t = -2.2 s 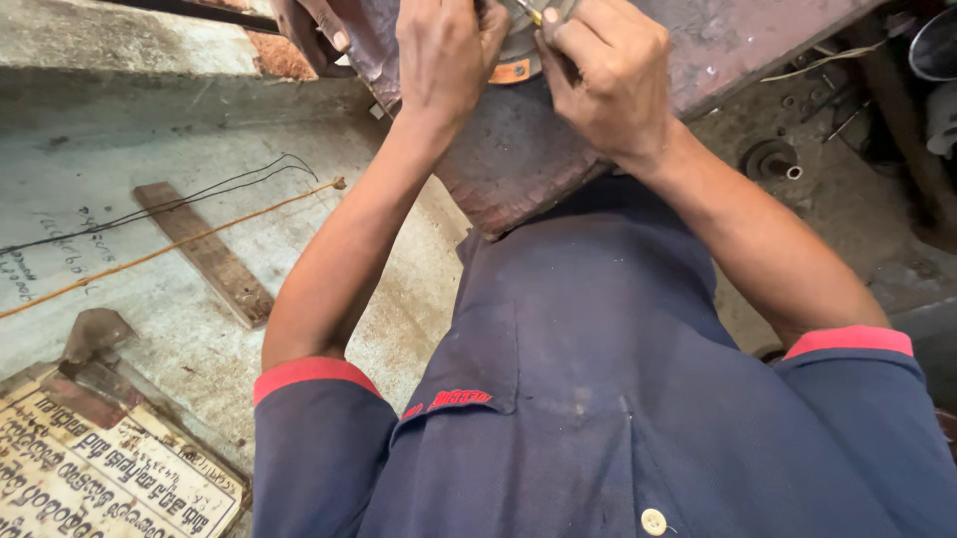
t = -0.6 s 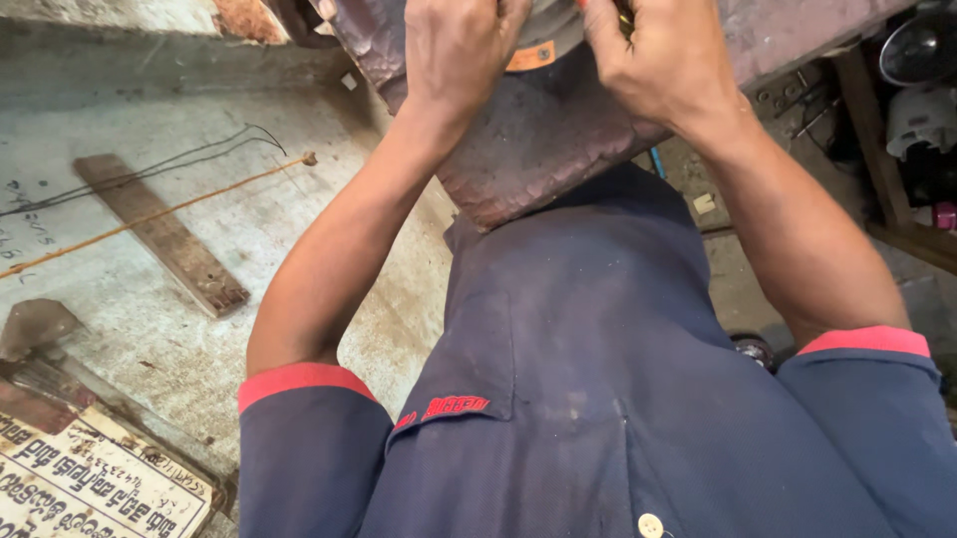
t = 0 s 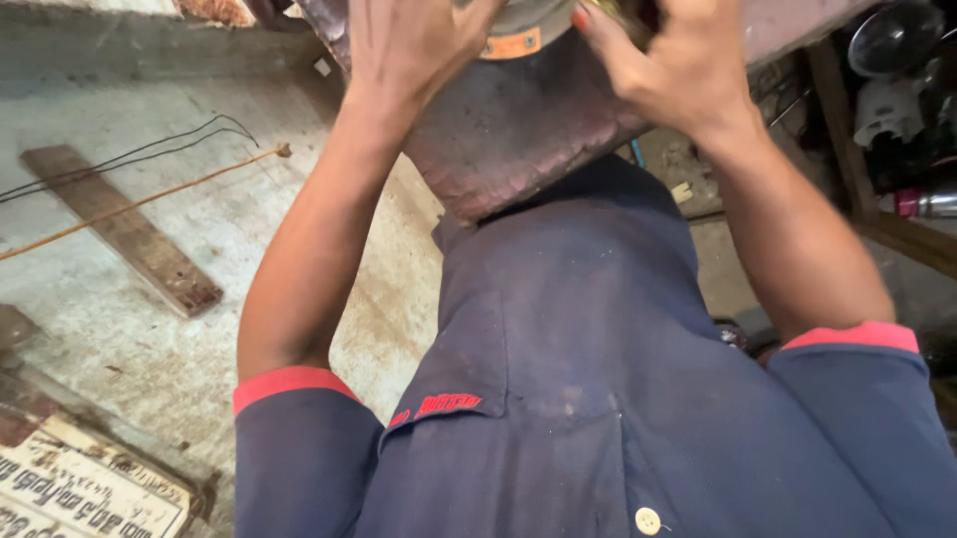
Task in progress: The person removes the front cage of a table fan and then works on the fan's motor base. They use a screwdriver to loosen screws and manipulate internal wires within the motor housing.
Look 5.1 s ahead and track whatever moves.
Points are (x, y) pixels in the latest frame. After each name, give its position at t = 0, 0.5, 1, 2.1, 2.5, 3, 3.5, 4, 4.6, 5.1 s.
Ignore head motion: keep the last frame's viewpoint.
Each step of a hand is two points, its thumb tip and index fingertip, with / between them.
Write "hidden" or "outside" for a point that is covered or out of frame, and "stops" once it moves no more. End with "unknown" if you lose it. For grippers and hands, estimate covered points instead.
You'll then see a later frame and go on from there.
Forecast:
round beige fan motor housing with orange tabs: (548, 12) (571, 23) (581, 72) (590, 83) (586, 77) (581, 70) (582, 67) (598, 72) (590, 48) (603, 39)
yellow-handled screwdriver: (616, 12) (681, 75) (595, 101) (572, 116) (558, 106) (551, 99) (538, 88) (595, 101) (571, 59) (678, 20)
right hand: (602, 23)/(599, 6) (661, 93)/(680, 43) (597, 112)/(594, 76) (583, 145)/(630, 136) (622, 142)/(582, 89) (601, 149)/(578, 111) (620, 132)/(564, 78) (612, 134)/(661, 106) (635, 114)/(614, 65) (729, 42)/outside

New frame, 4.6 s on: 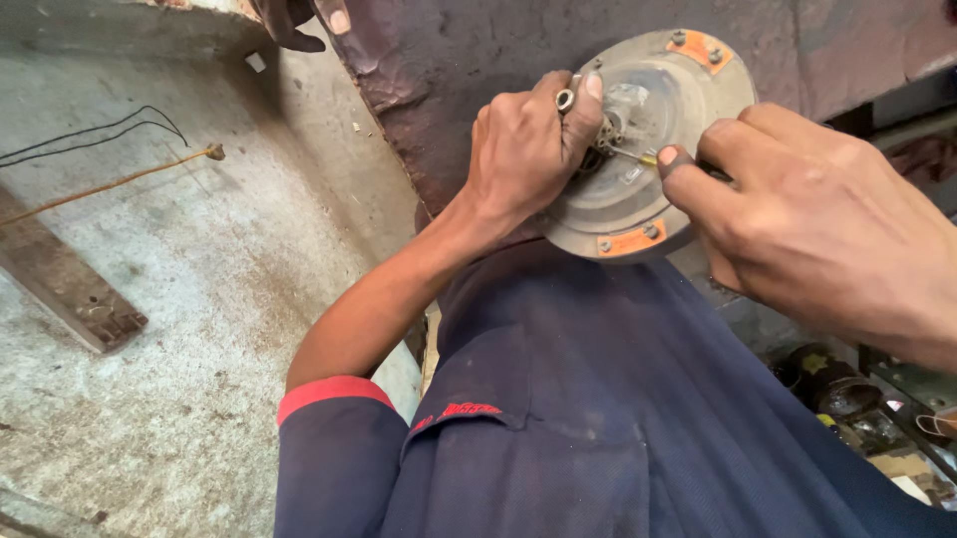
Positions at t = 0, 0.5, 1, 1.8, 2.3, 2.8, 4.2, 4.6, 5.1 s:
round beige fan motor housing with orange tabs: (643, 142) (664, 142) (677, 88) (623, 143) hidden hidden (674, 82) (726, 124) (726, 124)
yellow-handled screwdriver: (652, 160) (734, 141) (675, 137) (646, 123) (640, 159) (636, 208) (795, 65) (740, 95) hidden
left hand: (596, 82)/(571, 102) (614, 72)/(604, 43) (678, 73)/(626, 10) (617, 72)/(596, 77) unknown
right hand: (706, 217)/(694, 174) (772, 166)/(802, 135) (631, 121)/(635, 116) (639, 119)/(640, 125) (636, 133)/(622, 157) (618, 177)/(617, 175) (771, 58)/(789, 62) (713, 89)/(723, 92) unknown

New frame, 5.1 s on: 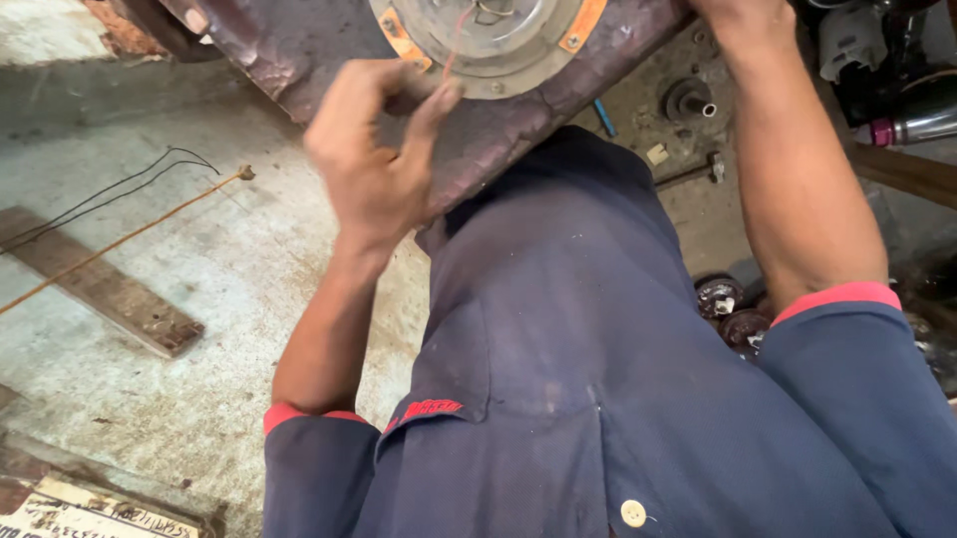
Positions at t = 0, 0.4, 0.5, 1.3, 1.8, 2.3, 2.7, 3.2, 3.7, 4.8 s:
round beige fan motor housing with orange tabs: (487, 30) (506, 29) (510, 28) (491, 37) (489, 48) (481, 41) (479, 45) (486, 35) (489, 40) (493, 40)
yellow-handled screwdriver: hidden hidden hidden (670, 33) (638, 45) (602, 40) (570, 36) (575, 51) (578, 52) (567, 38)
left hand: (440, 89)/(419, 88) (501, 35)/(467, 12) (497, 33)/(467, 11) (478, 66)/(438, 49) (489, 35)/(453, 13) (489, 26)/(459, 8) (485, 25)/(459, 8) (490, 19)/outside (489, 23)/outside (497, 26)/outside

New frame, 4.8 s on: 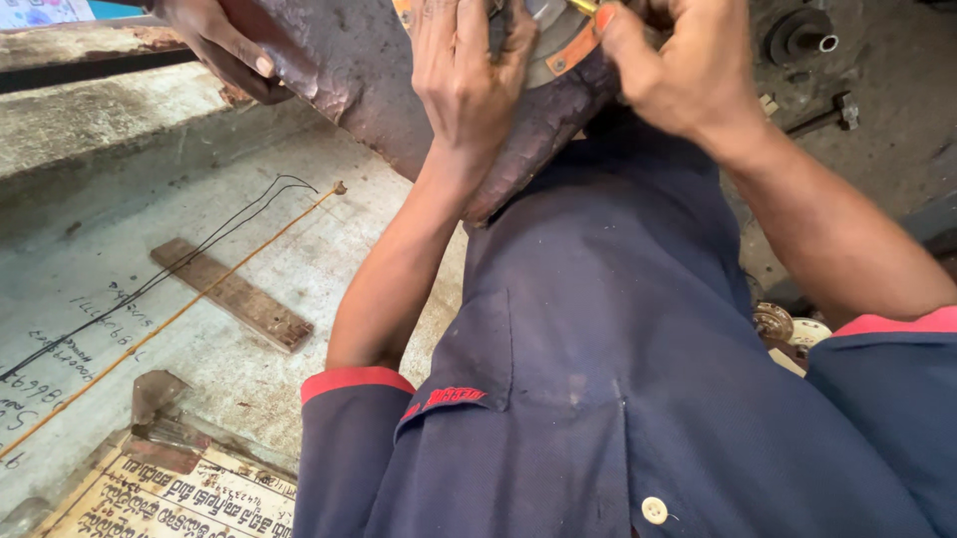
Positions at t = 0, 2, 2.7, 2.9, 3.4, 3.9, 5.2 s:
round beige fan motor housing with orange tabs: (511, 27) outside (544, 149) (514, 143) (518, 149) (552, 142) (588, 136)
yellow-handled screwdriver: (589, 7) outside (621, 89) (580, 83) (546, 115) (497, 134) (589, 148)
left hand: (517, 10)/outside outside (432, 96)/(480, 88) (435, 115)/(433, 86) (465, 147)/(454, 127) (500, 146)/(488, 141) (547, 133)/(525, 123)
right hand: (604, 9)/(616, 19) (690, 24)/(690, 4) (603, 125)/(627, 45) (563, 117)/(582, 51) (538, 121)/(520, 70) (531, 150)/(497, 123) (655, 173)/(631, 120)

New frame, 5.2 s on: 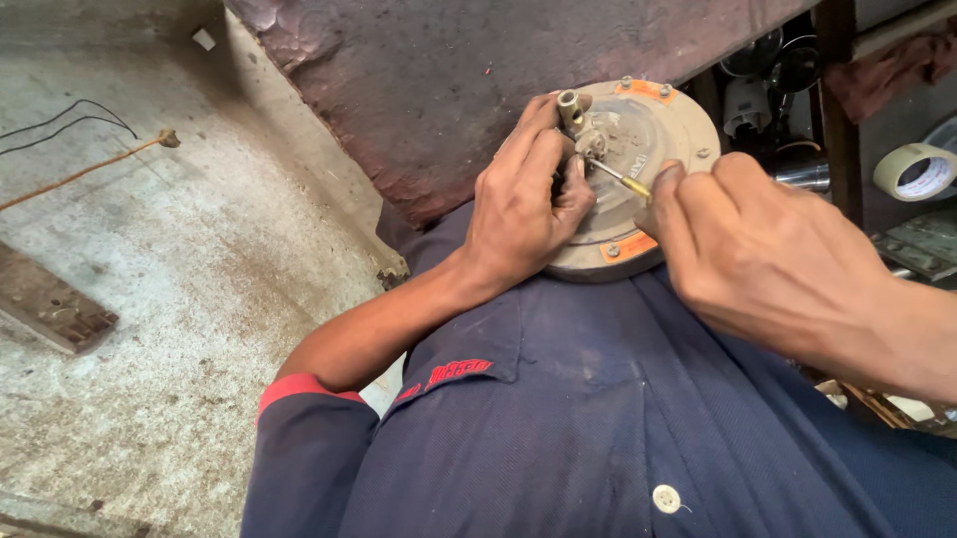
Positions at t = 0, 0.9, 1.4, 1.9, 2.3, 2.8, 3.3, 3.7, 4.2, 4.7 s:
yellow-handled screwdriver: (637, 188) (642, 180) (648, 180) (646, 179) (648, 180) (660, 179) (653, 182) (648, 178) (680, 183) (687, 186)
right hand: (691, 221)/(685, 177) (702, 237)/(683, 192) (697, 233)/(677, 195) (713, 230)/(681, 179) (700, 234)/(687, 201) (681, 197)/(720, 202) (707, 229)/(689, 185) (700, 217)/(703, 190) (692, 221)/(700, 192) (684, 221)/(708, 198)

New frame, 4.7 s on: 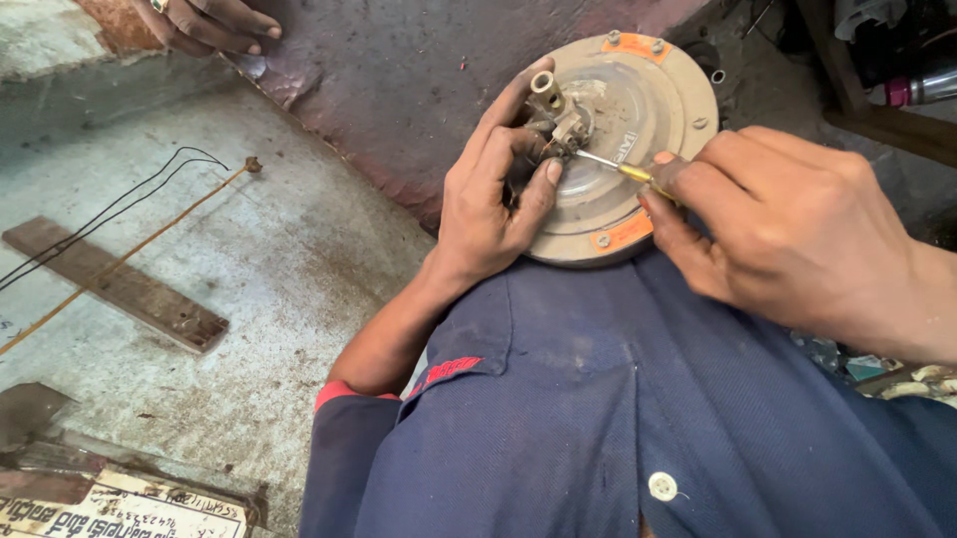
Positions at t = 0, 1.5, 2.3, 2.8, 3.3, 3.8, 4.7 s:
round beige fan motor housing with orange tabs: (610, 146) (608, 141) (605, 143) (602, 151) (590, 145) (530, 62) (489, 50)
yellow-handled screwdriver: (637, 173) (630, 178) (625, 171) (751, 54) outside outside outside
left hand: (554, 161)/(541, 146) (570, 154)/(563, 129) (566, 156)/(562, 133) (552, 192)/(541, 160) (491, 146)/(496, 129) (424, 89)/(418, 74) (417, 162)/(410, 156)
right hand: (649, 207)/(672, 180) (667, 214)/(649, 186) (676, 215)/(654, 177) (742, 97)/(764, 67) unknown

